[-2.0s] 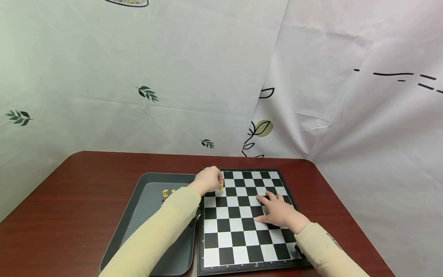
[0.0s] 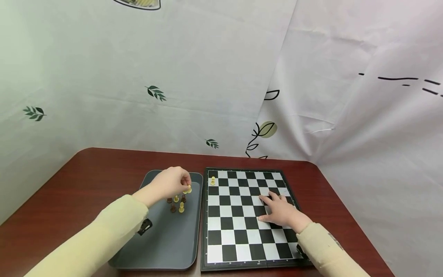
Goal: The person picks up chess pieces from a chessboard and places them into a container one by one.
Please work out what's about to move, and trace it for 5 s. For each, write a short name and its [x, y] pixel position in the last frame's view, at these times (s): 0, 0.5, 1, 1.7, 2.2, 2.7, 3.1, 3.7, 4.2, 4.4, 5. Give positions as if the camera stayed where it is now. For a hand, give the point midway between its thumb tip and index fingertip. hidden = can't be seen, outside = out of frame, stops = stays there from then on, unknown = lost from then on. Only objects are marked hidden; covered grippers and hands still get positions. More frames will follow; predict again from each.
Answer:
cream chess pawn: [189, 189] [177, 193] [170, 201] [166, 208] stops
left hand: [185, 190] [172, 195] [163, 202] [161, 210] [161, 210] [159, 211] [159, 209] [162, 203] [171, 199] [177, 197] [193, 191]

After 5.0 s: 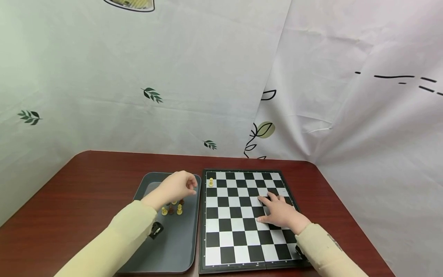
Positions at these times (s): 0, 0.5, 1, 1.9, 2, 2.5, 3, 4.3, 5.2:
cream chess pawn: [211, 182] [211, 182] [211, 182] [211, 182] [211, 182] [211, 182] [211, 182] [208, 180] [201, 185]
left hand: [191, 193] [199, 186] [203, 181] [206, 182] [206, 182] [206, 182] [206, 183] [204, 183] [197, 186]

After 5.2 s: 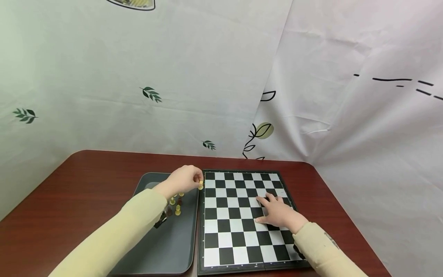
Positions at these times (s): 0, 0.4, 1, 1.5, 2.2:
cream chess pawn: [201, 185] [195, 193] [190, 211] [186, 222] [180, 226]
left hand: [196, 187] [190, 193] [184, 213] [180, 223] [175, 228]

